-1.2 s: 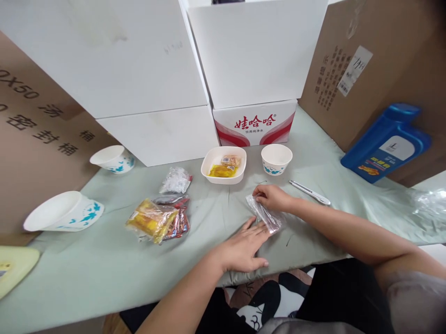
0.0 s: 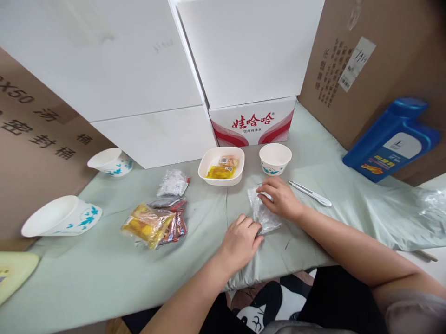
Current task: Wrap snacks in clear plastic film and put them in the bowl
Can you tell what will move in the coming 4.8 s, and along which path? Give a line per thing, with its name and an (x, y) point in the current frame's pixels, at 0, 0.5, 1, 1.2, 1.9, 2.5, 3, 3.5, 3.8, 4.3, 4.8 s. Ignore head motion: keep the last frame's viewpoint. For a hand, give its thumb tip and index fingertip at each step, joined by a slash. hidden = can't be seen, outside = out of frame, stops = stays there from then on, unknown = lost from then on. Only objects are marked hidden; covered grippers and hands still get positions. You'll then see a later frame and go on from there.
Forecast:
snack packet in clear plastic film: (263, 212) (259, 205) (251, 213) (253, 214) (249, 210) hidden hidden hidden hidden hidden hidden
white snack in crinkled clear wrapping: (174, 184) (174, 184) (174, 184) (174, 184) (174, 184) (174, 184) (174, 184) (171, 188) (192, 192) (262, 201) (268, 203)
left hand: (260, 237)/(261, 232) (249, 220)/(254, 221) (243, 213)/(242, 203) (247, 213)/(248, 210) (250, 218)/(250, 212) (253, 222)/(251, 215) (255, 222)/(252, 213) (249, 213)/(252, 201) (248, 219)/(249, 216) (252, 219)/(260, 206) (254, 223)/(263, 209)
right hand: (259, 195)/(255, 193) (262, 220)/(254, 208) (257, 207)/(253, 203) (255, 207)/(253, 203) (256, 215)/(253, 219) (262, 159)/(263, 155) (200, 176)/(193, 172) (177, 192)/(171, 183) (209, 194)/(191, 186) (275, 209)/(264, 200) (285, 197)/(274, 192)

